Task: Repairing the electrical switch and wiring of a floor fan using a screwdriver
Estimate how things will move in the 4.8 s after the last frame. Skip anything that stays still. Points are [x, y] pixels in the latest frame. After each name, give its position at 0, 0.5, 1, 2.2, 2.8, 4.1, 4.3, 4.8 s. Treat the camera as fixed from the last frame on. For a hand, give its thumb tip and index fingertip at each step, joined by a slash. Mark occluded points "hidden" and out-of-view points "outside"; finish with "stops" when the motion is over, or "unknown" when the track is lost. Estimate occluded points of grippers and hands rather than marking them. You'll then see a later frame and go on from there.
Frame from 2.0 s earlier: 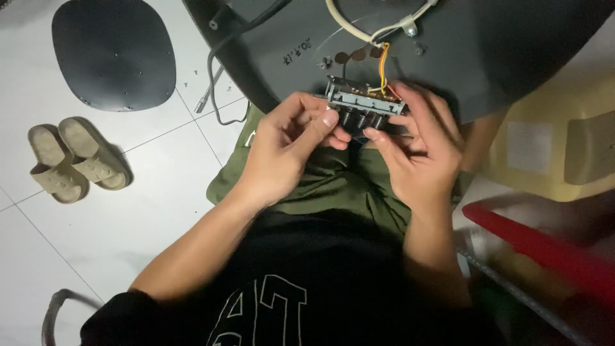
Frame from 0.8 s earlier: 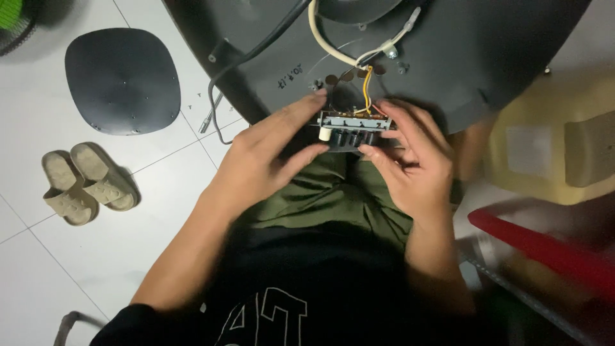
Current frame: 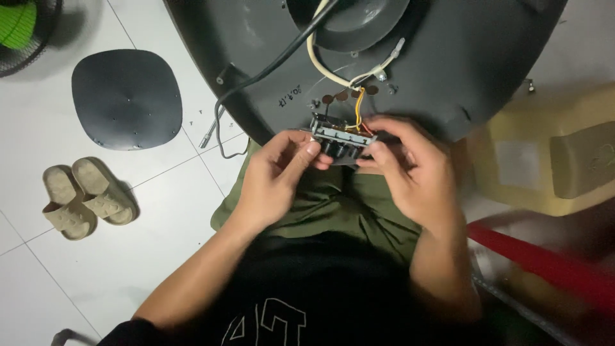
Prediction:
push-button fan switch assembly: [343, 137] [331, 133] [323, 127] [333, 126] [333, 124] stops
left hand: [316, 145]/[322, 143] [304, 141]/[315, 142] [304, 137]/[311, 137] [307, 140]/[312, 139] [308, 136]/[313, 137] [306, 133]/[312, 137] [306, 134]/[312, 135] [307, 126]/[312, 128]
right hand: [373, 146]/[367, 127] [355, 135]/[357, 96] [334, 143]/[320, 105] [332, 139]/[328, 108] [327, 128]/[320, 107] [332, 122]/[322, 106] [331, 121]/[321, 105] [327, 126]/[322, 107]

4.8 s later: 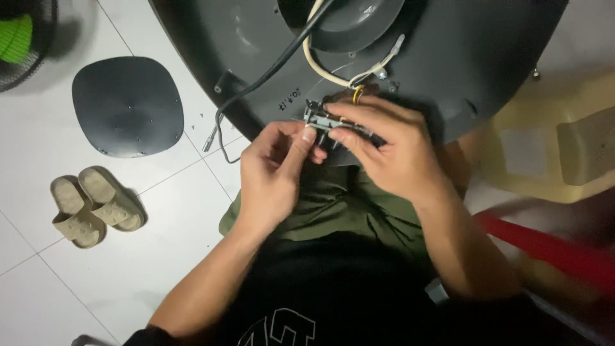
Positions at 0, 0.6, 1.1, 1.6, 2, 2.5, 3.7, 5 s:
push-button fan switch assembly: [339, 124] [341, 123] [350, 129] [352, 132] [351, 130] stops
left hand: [310, 130]/[316, 131] [311, 130]/[317, 131] [325, 156]/[314, 107] [323, 151]/[321, 110] [327, 157]/[314, 99] [324, 151]/[326, 150] [322, 150]/[312, 105] [322, 157]/[313, 102]
right hand: [331, 130]/[324, 110] [332, 127]/[326, 110] [345, 139]/[341, 111] [347, 143]/[341, 113] [349, 142]/[343, 112] stops

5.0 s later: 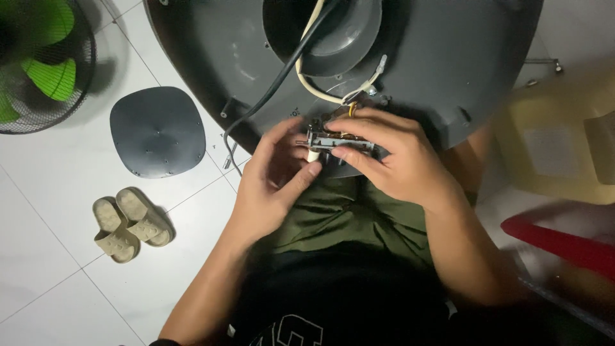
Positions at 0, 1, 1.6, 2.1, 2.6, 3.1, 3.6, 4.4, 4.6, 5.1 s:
left hand: [316, 173]/[303, 121] [317, 168]/[310, 126] [321, 175]/[306, 136] [317, 175]/[299, 116] [320, 174]/[302, 118] [312, 164]/[298, 115] [312, 148]/[303, 122] [301, 143]/[292, 119] [293, 153]/[283, 116] [307, 156]/[295, 116]

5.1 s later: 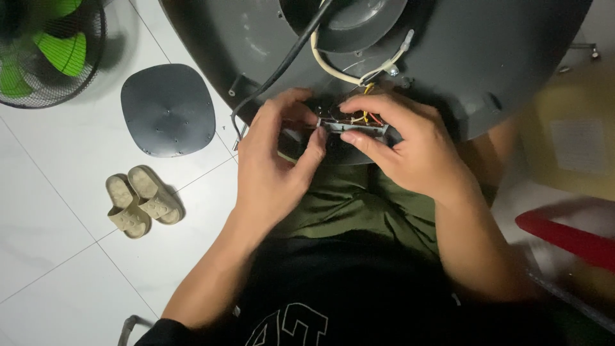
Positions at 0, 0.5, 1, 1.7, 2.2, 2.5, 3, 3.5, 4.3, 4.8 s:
left hand: [318, 138]/[307, 93] [318, 128]/[308, 88] [329, 157]/[322, 99] [336, 157]/[323, 100] [332, 157]/[315, 99] [324, 146]/[304, 102] [326, 148]/[323, 104] [306, 132]/[300, 98] [324, 140]/[307, 92] [309, 132]/[306, 104]

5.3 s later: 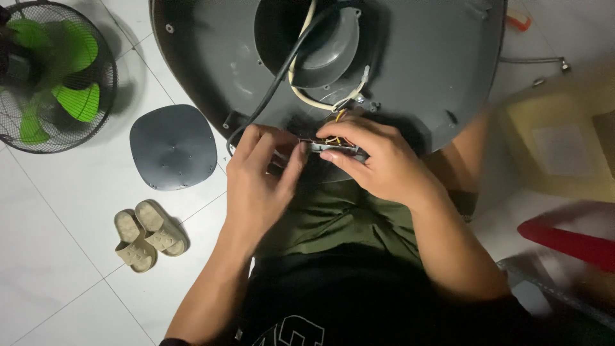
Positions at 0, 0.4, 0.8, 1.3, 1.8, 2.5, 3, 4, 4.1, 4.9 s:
left hand: [305, 143]/[299, 142] [304, 146]/[297, 145] [286, 144]/[293, 142] [257, 154]/[274, 130] [313, 183]/[302, 127] [306, 172]/[303, 130] [314, 172]/[300, 122] [308, 165]/[293, 130] [307, 164]/[294, 130] [304, 174]/[299, 144]
right hand: [329, 151]/[319, 134] [329, 153]/[317, 136] [330, 151]/[318, 133] [330, 150]/[320, 130] [331, 154]/[318, 131] [328, 156]/[318, 132] [332, 153]/[320, 134] [331, 151]/[321, 133] [329, 152]/[321, 132] [328, 166]/[318, 133]

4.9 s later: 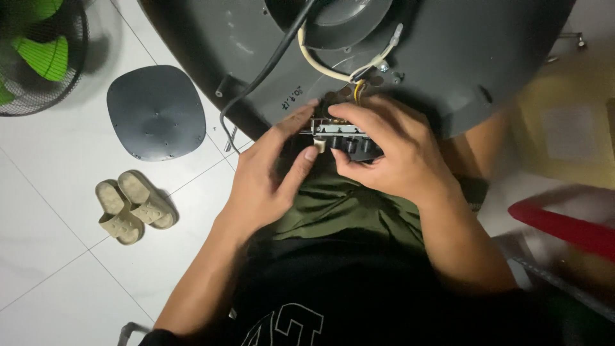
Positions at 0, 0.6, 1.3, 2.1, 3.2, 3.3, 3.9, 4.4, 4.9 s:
left hand: [315, 155]/[311, 120] [318, 158]/[317, 113] [319, 152]/[311, 108] [317, 151]/[303, 104] [321, 161]/[298, 102] [329, 164]/[313, 102] [313, 141]/[315, 119] [309, 136]/[309, 112] [314, 140]/[314, 116]
right hand: [341, 145]/[336, 107] [340, 156]/[329, 103] [358, 158]/[354, 113] [358, 154]/[350, 110] [348, 153]/[354, 109] [350, 153]/[353, 110] [349, 155]/[346, 108] [350, 161]/[356, 98] [356, 153]/[357, 105]

